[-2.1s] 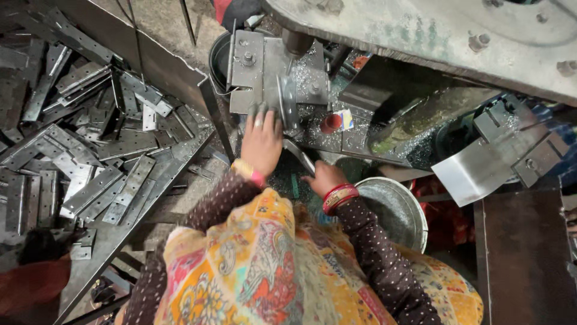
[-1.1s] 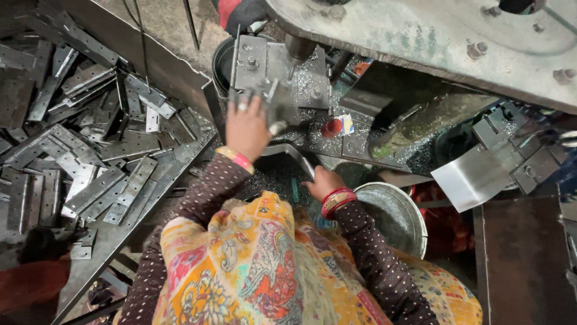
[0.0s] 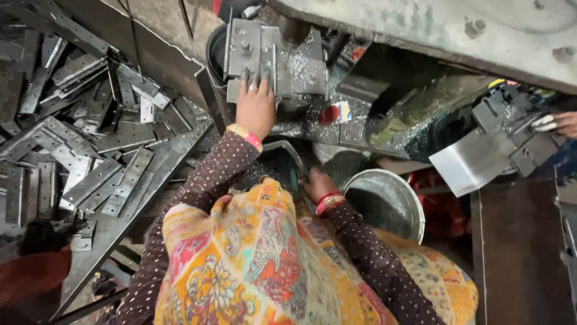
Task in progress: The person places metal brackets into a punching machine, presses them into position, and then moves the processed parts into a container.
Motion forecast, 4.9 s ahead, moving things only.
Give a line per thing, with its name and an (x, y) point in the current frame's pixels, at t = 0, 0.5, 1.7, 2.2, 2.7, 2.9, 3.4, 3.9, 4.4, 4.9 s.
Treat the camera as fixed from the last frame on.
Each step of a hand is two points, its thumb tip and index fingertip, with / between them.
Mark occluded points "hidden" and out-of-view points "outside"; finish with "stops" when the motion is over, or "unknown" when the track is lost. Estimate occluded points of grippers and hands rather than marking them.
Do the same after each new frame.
perforated steel hinge: (272, 69) (277, 62) (276, 56) (276, 56) (276, 56) (276, 56) (276, 56) (278, 44) hidden hidden
perforated steel hinge: (128, 181) (128, 181) (113, 187) (122, 171) (249, 102) (264, 110) (269, 100) (272, 91) (272, 80) (279, 64)
left hand: (272, 105)/(270, 94) (273, 103)/(274, 96) (131, 178)/(126, 171) (134, 179)/(124, 164) (260, 118)/(246, 92) (290, 138)/(276, 118) (278, 121)/(271, 105) (278, 119)/(273, 104) (277, 106)/(272, 98) (283, 99)/(281, 95)
right hand: (300, 184)/(312, 179) (300, 188)/(313, 185) (320, 176)/(328, 171) (308, 183)/(323, 178) (306, 182)/(322, 177) (305, 183)/(322, 176) (306, 185)/(320, 178) (303, 185)/(315, 178) (304, 187)/(316, 184) (306, 187)/(316, 185)

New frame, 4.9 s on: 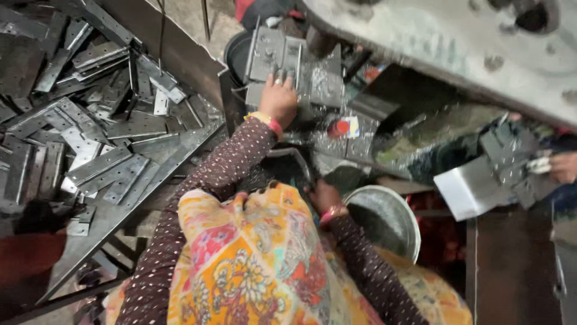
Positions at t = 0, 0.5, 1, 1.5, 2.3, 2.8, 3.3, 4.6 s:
perforated steel hinge: (294, 63) (289, 49) (287, 101) (270, 94) (288, 79) (286, 79) (287, 65) (281, 50)
left hand: (291, 99)/(290, 94) (290, 81)/(283, 79) (285, 134)/(284, 122) (298, 103)/(299, 91) (295, 107)/(285, 89) (284, 111)/(281, 96) (285, 93)/(282, 83) (283, 93)/(281, 90)
right hand: (305, 188)/(315, 187) (304, 187)/(316, 184) (304, 179)/(320, 172) (304, 180)/(320, 174) (305, 180)/(317, 176) (299, 183)/(312, 182) (302, 182)/(315, 179) (306, 187)/(319, 185)

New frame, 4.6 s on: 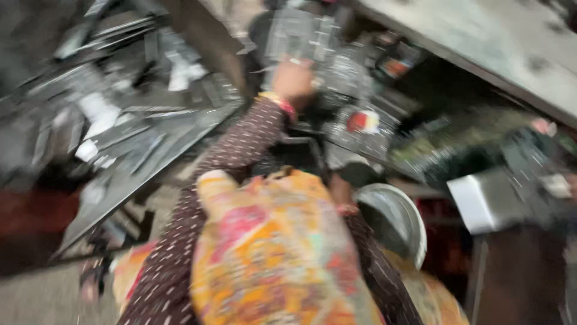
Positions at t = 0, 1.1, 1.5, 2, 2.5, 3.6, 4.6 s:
perforated steel hinge: (316, 38) (321, 45) (321, 45) (333, 29) (326, 27) hidden hidden
perforated steel hinge: (122, 138) (143, 95) (308, 91) (323, 71) (318, 66) (323, 41) (321, 83)
left hand: (310, 83)/(308, 80) (168, 103)/(165, 80) (316, 123)/(304, 102) (320, 95)/(316, 75) (314, 90)/(312, 80) (315, 71)/(314, 68) (329, 99)/(330, 95)
right hand: (319, 181)/(331, 181) (318, 180)/(335, 178) (319, 177)/(336, 175) (319, 178)/(331, 174) (321, 174)/(336, 173) stops

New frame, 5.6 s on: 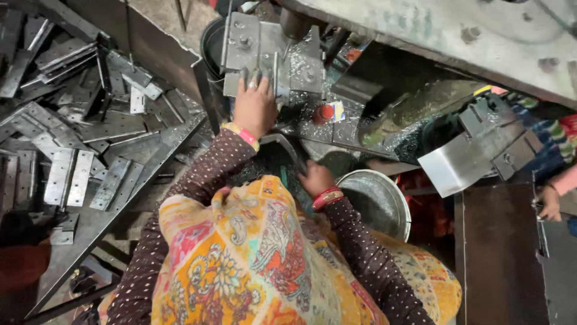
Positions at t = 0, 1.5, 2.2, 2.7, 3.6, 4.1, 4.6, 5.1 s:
perforated steel hinge: (273, 74) (278, 54) (267, 47) (275, 44) stops
perforated steel hinge: (69, 178) (69, 178) (69, 178) (69, 178) (61, 160) (65, 159) (205, 89) (273, 92)
left hand: (280, 106)/(272, 88) (276, 82)/(275, 80) (273, 84)/(267, 82) (94, 154)/(78, 142) (100, 181)/(80, 165) (75, 184)/(63, 171) (190, 94)/(192, 70) (267, 116)/(268, 104)
right hand: (298, 175)/(308, 168) (300, 172)/(311, 168) (298, 179)/(309, 176) (316, 170)/(323, 167) (299, 174)/(314, 168) (303, 173)/(319, 168) (298, 175)/(313, 170) (297, 175)/(312, 169)

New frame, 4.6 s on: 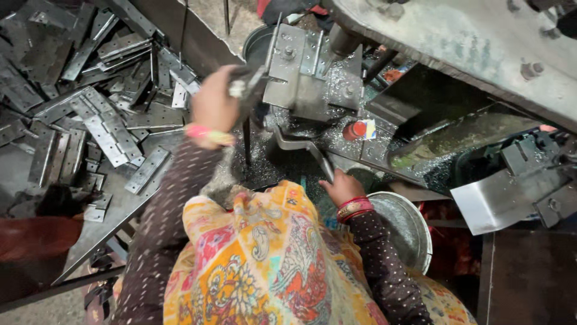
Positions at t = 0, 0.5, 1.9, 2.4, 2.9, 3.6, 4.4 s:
perforated steel hinge: (248, 88) (309, 98) (307, 89) (312, 68) (312, 58) (311, 52) (302, 89)
left hand: (233, 92)/(239, 70) (300, 120)/(302, 109) (304, 117)/(302, 105) (301, 100)/(303, 89) (306, 89)/(307, 86) (307, 80)/(305, 78) (323, 99)/(327, 89)
right hand: (321, 182)/(337, 179) (320, 181)/(336, 178) (314, 187)/(327, 187) (315, 187)/(328, 190) (316, 186)/(328, 184) (318, 182)/(332, 181) (320, 177)/(337, 176)

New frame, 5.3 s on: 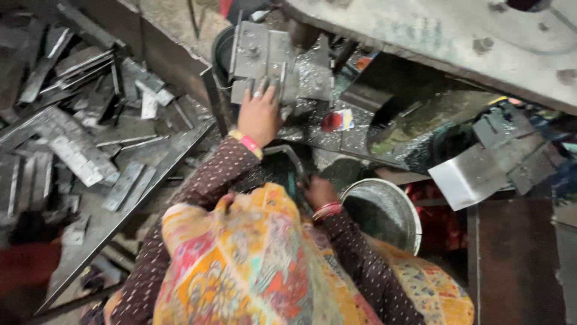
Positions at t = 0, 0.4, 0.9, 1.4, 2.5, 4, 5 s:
perforated steel hinge: (279, 83) (278, 69) (277, 61) (278, 53) (281, 51) (281, 51) (281, 43)
perforated steel hinge: (77, 147) (77, 147) (77, 147) (77, 147) (48, 152) (275, 100) (276, 89)
left hand: (277, 114)/(274, 91) (277, 94)/(274, 82) (278, 93)/(276, 85) (274, 89)/(274, 83) (82, 173)/(46, 171) (281, 129)/(283, 109) (278, 121)/(273, 105)
right hand: (299, 182)/(311, 182) (302, 175)/(318, 174) (302, 174)/(316, 171) (302, 174)/(317, 169) (312, 178)/(324, 174) (303, 179)/(319, 175) (305, 174)/(318, 169)

